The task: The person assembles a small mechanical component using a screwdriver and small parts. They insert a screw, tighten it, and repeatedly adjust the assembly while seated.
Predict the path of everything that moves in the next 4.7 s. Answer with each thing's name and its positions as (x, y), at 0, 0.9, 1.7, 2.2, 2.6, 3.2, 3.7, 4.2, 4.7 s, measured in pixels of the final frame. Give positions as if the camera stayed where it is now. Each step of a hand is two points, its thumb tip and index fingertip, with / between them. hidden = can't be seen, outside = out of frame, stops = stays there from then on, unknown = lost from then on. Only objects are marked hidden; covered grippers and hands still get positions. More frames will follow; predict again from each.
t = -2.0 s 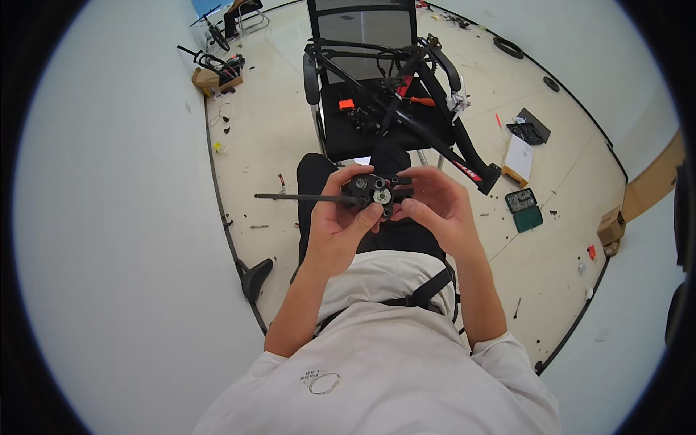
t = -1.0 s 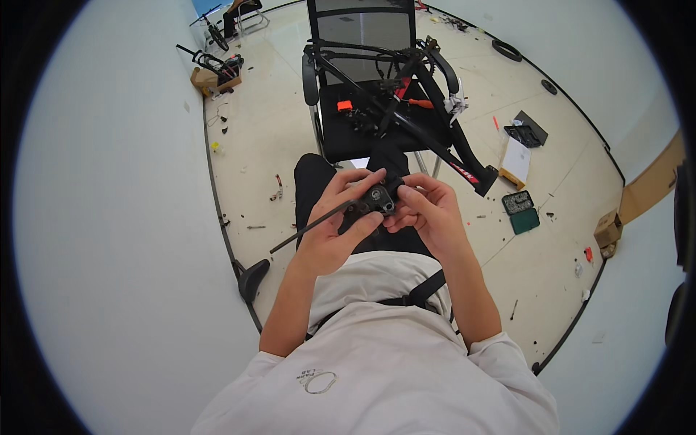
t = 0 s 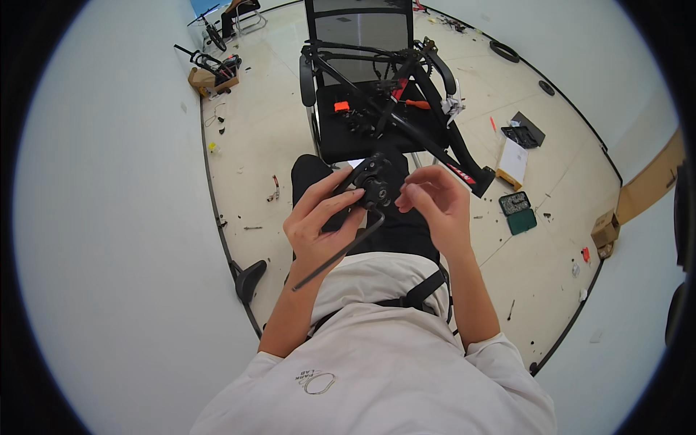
black bicycle brake caliper: (370, 183) (374, 190) (376, 187) (381, 190) (366, 182) (365, 181) (362, 181) (372, 189) (385, 209)
L-shaped hex key: (343, 252) (384, 265) (331, 179) (356, 182) (307, 183) (301, 183) (299, 195) (309, 199) (326, 218)
left hand: (360, 204)/(358, 188) (369, 207)/(354, 187) (344, 183)/(367, 193) (348, 187)/(385, 197) (362, 189)/(357, 181) (359, 190)/(353, 183) (359, 193)/(349, 185) (374, 203)/(361, 175) (383, 224)/(376, 187)
right hand: (407, 193)/(406, 177) (390, 206)/(387, 184) (389, 208)/(401, 171) (390, 208)/(392, 176) (381, 214)/(397, 158) (419, 178)/(403, 171) (413, 181)/(419, 176) (381, 214)/(381, 188) (405, 201)/(374, 178)

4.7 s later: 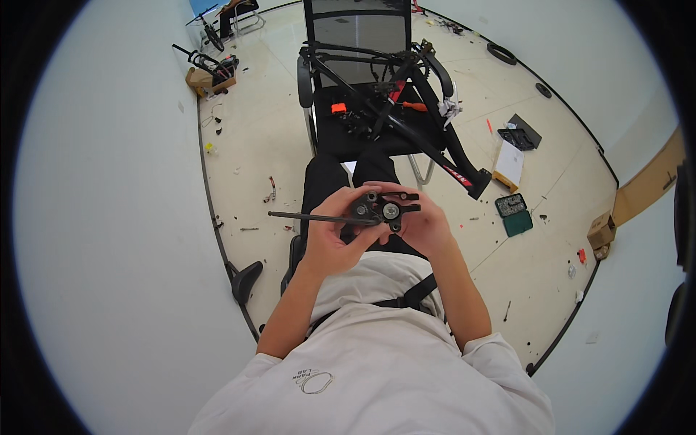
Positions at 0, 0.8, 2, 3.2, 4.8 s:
black bicycle brake caliper: (383, 210) (378, 187) (382, 198) (361, 193) (387, 229)
L-shaped hex key: (324, 219) (344, 237) (339, 216) (328, 144) (446, 198)
left hand: (381, 225)/(374, 188) (377, 213)/(368, 181) (367, 207)/(364, 181) (367, 200)/(370, 185) (408, 227)/(393, 232)
right hand: (403, 203)/(372, 179) (396, 206)/(394, 169) (390, 209)/(393, 183) (376, 205)/(373, 193) (420, 182)/(438, 217)

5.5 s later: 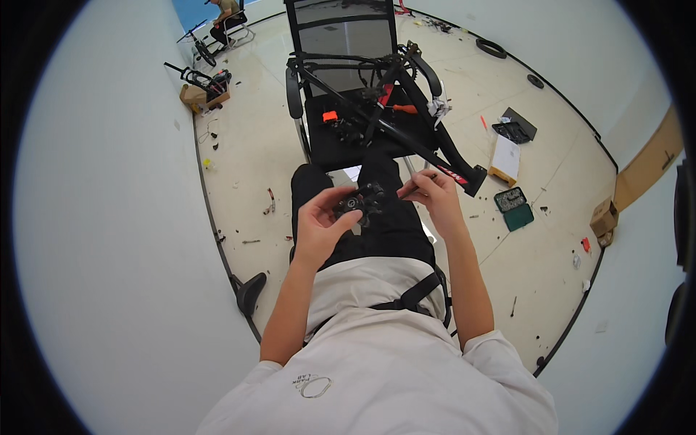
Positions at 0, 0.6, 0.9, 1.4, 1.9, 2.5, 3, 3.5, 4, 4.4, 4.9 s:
black bicycle brake caliper: (359, 203) (331, 211) (359, 217) (337, 195) (318, 207) (330, 209) (322, 225) (332, 207) (357, 222) stops
L-shaped hex key: (411, 192) (359, 211) (377, 207) (378, 193) (364, 212) (360, 217) (360, 229) (378, 203) (369, 205) (368, 209) (377, 212)
left hand: (359, 217)/(354, 191) (345, 216)/(332, 197) (370, 232)/(356, 204) (334, 200)/(334, 172) (325, 191)/(336, 198) (344, 196)/(337, 195) (336, 206)/(328, 200) (316, 189)/(338, 189) (337, 199)/(368, 204) (339, 194)/(368, 220) (341, 195)/(371, 222)
right hand: (416, 172)/(414, 185) (365, 230)/(372, 235) (381, 208)/(389, 214) (385, 197)/(389, 214) (362, 217)/(369, 222) (361, 221)/(364, 230) (360, 228)/(369, 237) (383, 203)/(383, 225) (370, 218)/(370, 219) (367, 221)/(378, 219) (377, 215)/(385, 216)

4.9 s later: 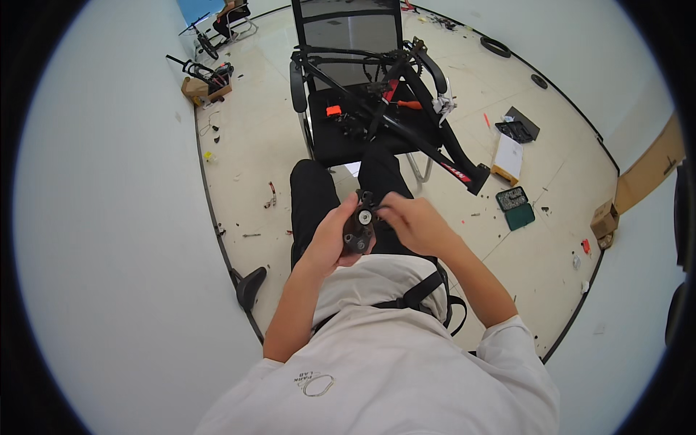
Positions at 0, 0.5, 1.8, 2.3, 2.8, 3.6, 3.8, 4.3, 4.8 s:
black bicycle brake caliper: (361, 223) (337, 198) (370, 206) (369, 208) (370, 210) (369, 209) (365, 202) (356, 204) (344, 214)
L-shaped hex key: (383, 208) (375, 205) (411, 184) (417, 202) (403, 210) (453, 174) (444, 173) (413, 194) (382, 213)
left hand: (347, 190)/(376, 217) (325, 187)/(342, 177) (358, 198)/(371, 194) (359, 198)/(368, 195) (364, 199)/(367, 196) (358, 196)/(366, 196) (359, 204)/(362, 186) (358, 205)/(346, 163) (311, 204)/(356, 192)
right hand: (383, 211)/(390, 212) (379, 214)/(375, 219) (409, 190)/(412, 195) (411, 207)/(416, 208) (406, 215)/(413, 212) (456, 182)/(451, 195) (451, 179)/(445, 194) (375, 224)/(374, 205) (388, 227)/(383, 213)

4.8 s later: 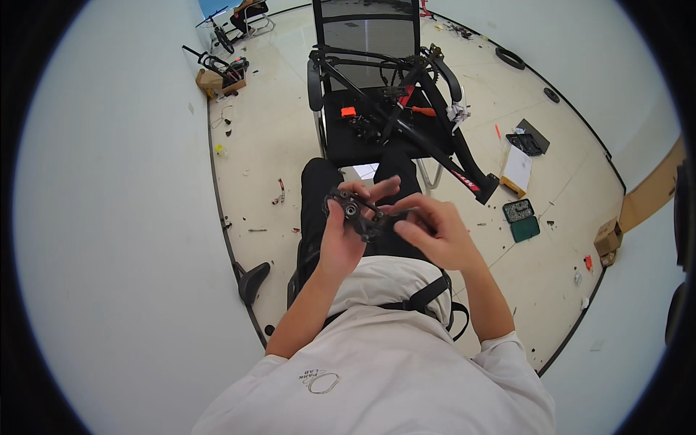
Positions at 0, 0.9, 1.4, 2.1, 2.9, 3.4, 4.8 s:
black bicycle brake caliper: (358, 213) (365, 214) (363, 207) (362, 201) (346, 209) (346, 214) (374, 215)
L-shaped hex key: (394, 215) (413, 194) (409, 197) (396, 212) (398, 213) (388, 221) hidden
left hand: (326, 202)/(370, 192) (390, 224)/(376, 190) (366, 200)/(383, 189) (349, 185)/(358, 167) (359, 192)/(337, 197) (363, 193)/(340, 199) (379, 200)/(374, 197)
right hand: (399, 229)/(395, 215) (416, 199)/(408, 203) (412, 205)/(409, 211) (397, 216)/(393, 219) (398, 218)/(398, 219) (389, 227)/(392, 226) (384, 243)/(389, 233)

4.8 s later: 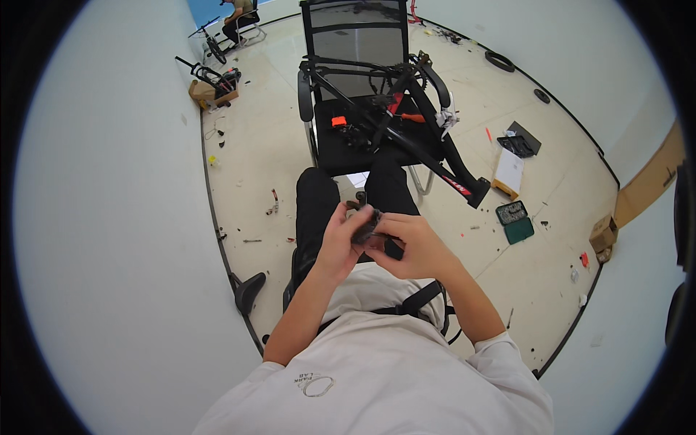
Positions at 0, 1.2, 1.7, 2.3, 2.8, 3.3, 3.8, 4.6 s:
black bicycle brake caliper: (364, 223) (374, 226) (373, 223) (371, 227) (381, 237) (375, 258) (378, 262) (377, 252)
L-shaped hex key: hidden (391, 216) (388, 214) (386, 226) (395, 244) (386, 265) (414, 233) (398, 238)
left hand: (369, 208)/(365, 205) (388, 232)/(380, 225) (389, 226)/(374, 219) (389, 234)/(370, 227) (394, 253)/(384, 245) (389, 270)/(385, 263) (391, 273)/(381, 265) (386, 251)/(383, 244)
right hand: (375, 250)/(379, 241) (393, 220)/(401, 219) (388, 220)/(396, 222) (386, 234)/(398, 241) (395, 262)/(406, 254) (393, 281)/(395, 270) (414, 247)/(426, 252) (398, 242)/(422, 256)

